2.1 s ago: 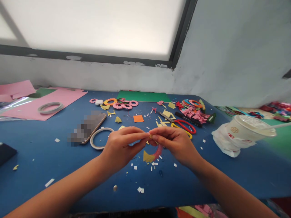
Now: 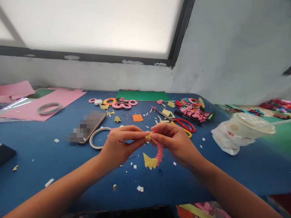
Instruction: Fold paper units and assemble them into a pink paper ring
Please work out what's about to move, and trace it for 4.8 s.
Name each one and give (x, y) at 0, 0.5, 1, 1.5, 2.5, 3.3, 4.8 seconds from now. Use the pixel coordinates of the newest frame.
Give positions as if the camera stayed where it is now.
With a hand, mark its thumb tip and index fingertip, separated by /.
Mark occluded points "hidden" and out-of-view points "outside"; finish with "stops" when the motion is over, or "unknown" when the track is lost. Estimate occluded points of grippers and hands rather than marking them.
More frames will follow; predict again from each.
pink and yellow paper ring: (159, 154) (159, 154) (163, 157) (155, 149) (160, 132) (154, 145) (151, 135)
left hand: (148, 140)/(154, 136) (149, 141)/(154, 137) (150, 142)/(156, 137) (148, 141)/(156, 136) (143, 156)/(151, 158) (148, 139)/(153, 135) (147, 134)/(150, 133)
right hand: (152, 136)/(152, 131) (153, 137)/(153, 134) (152, 137)/(153, 135) (152, 139)/(156, 133) (163, 153)/(156, 156) (153, 135)/(149, 138) (153, 131)/(148, 136)

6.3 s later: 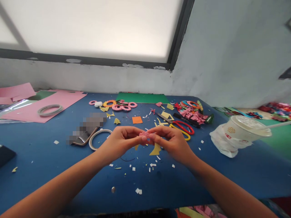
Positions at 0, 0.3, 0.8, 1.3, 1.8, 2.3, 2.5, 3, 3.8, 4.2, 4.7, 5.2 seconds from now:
pink and yellow paper ring: (147, 137) (152, 127) (157, 149) (157, 149) (165, 130) (167, 133) (168, 133) (170, 136) (171, 137) (168, 137) (168, 142) (159, 152)
left hand: (148, 137)/(150, 135) (143, 128)/(146, 130) (146, 136)/(151, 136) (147, 137)/(150, 140) (150, 151)/(152, 141) (150, 158)/(154, 154) (149, 158)/(150, 155) (147, 161)/(157, 169) (148, 160)/(154, 166) (148, 161)/(151, 163) (150, 162)/(150, 160) (147, 145)/(149, 138)
right hand: (150, 136)/(146, 134) (157, 129)/(156, 127) (149, 137)/(148, 135) (149, 138)/(147, 136) (162, 148)/(157, 153) (163, 155)/(159, 163) (164, 155)/(157, 161) (163, 156)/(156, 165) (159, 157)/(153, 164) (158, 158)/(154, 163) (157, 160)/(152, 169) (152, 141)/(153, 134)

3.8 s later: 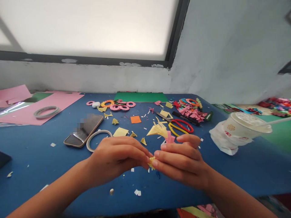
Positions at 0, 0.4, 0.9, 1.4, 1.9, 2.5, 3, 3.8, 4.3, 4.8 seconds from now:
pink and yellow paper ring: (169, 137) (166, 137) (166, 142) (157, 154) (158, 153) (156, 160) (155, 161) (152, 159) stops
left hand: (146, 163)/(152, 169) (146, 163)/(148, 165) (148, 164)/(147, 162) (144, 146)/(147, 138) (146, 144)/(147, 136) (145, 142)/(146, 136) (145, 141)/(147, 137) stops
right hand: (157, 159)/(151, 166) (156, 160)/(151, 165) (155, 162)/(150, 171) (150, 141)/(150, 135) (150, 137)/(148, 133) (148, 139)/(153, 140) (147, 139)/(154, 141) (146, 139)/(153, 142) (147, 138)/(147, 137) (148, 138)/(148, 139)

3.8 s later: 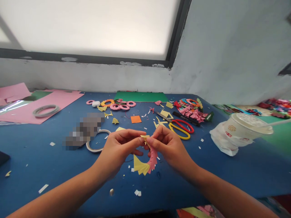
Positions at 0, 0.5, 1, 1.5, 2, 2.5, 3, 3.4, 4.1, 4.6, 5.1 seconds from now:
pink and yellow paper ring: (152, 160) (153, 159) (153, 159) (152, 157) (156, 158) (154, 150) (159, 156) (153, 137) (148, 134) (136, 124) (136, 124)
left hand: (147, 139)/(148, 136) (148, 140)/(150, 135) (147, 141)/(150, 137) (146, 139)/(149, 135) (144, 135)/(151, 133) (144, 135)/(146, 132) (147, 142)/(149, 139) (145, 137)/(145, 134) (144, 138)/(144, 136) (134, 126)/(134, 124) (136, 125)/(134, 126)
right hand: (147, 139)/(154, 142) (148, 138)/(148, 137) (149, 138)/(149, 139) (147, 139)/(149, 140) (149, 137)/(151, 138) (150, 134)/(148, 132) (146, 139)/(150, 138) (151, 131)/(150, 131) (157, 125)/(151, 128) (146, 142)/(142, 143) (145, 145)/(141, 143)

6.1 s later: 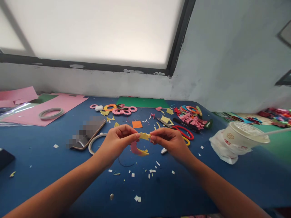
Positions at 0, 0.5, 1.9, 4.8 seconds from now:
pink and yellow paper ring: (135, 147) (135, 151) (137, 156) (141, 141)
folded yellow paper unit: (148, 137) (146, 139) (148, 142) (158, 159)
left hand: (142, 134)/(139, 137) (144, 137)/(140, 139) (147, 142)/(148, 140) (140, 158)/(148, 163)
right hand: (151, 139)/(150, 135) (149, 142)/(148, 141) (149, 147)/(152, 143) (176, 172)/(163, 158)

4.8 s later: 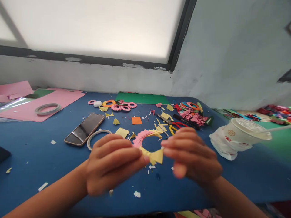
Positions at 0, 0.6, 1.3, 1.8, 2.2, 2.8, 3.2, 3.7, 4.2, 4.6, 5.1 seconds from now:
pink and yellow paper ring: (140, 138) (147, 132) (141, 122) (142, 123) (145, 126) (150, 131) (158, 150) (162, 165) (156, 145) (145, 139) (134, 151)
folded yellow paper unit: (158, 156) (150, 146) (148, 141) (149, 142) (151, 146) (152, 149) (151, 166) (148, 169) (145, 135) hidden hidden
metal drawing compass: hidden (173, 148) (181, 176) (181, 177) (189, 178) (154, 157) (155, 162) stops
left hand: (139, 156)/(148, 161) (141, 149)/(140, 148) (135, 143)/(139, 144) (136, 143)/(141, 144) (137, 146)/(141, 147) (141, 150)/(141, 149) (142, 156)/(146, 157) (142, 155)/(149, 159) (143, 135)/(146, 138) (144, 137)/(145, 139) (140, 150)/(144, 144)
right hand: (178, 171)/(163, 156) (164, 128)/(166, 134) (158, 155)/(148, 149) (158, 154)/(148, 149) (164, 159)/(154, 155) (148, 141)/(147, 142) (165, 126)/(157, 125) (150, 161)/(146, 153) (151, 135)/(151, 130) (148, 135)/(147, 132) (141, 147)/(136, 146)

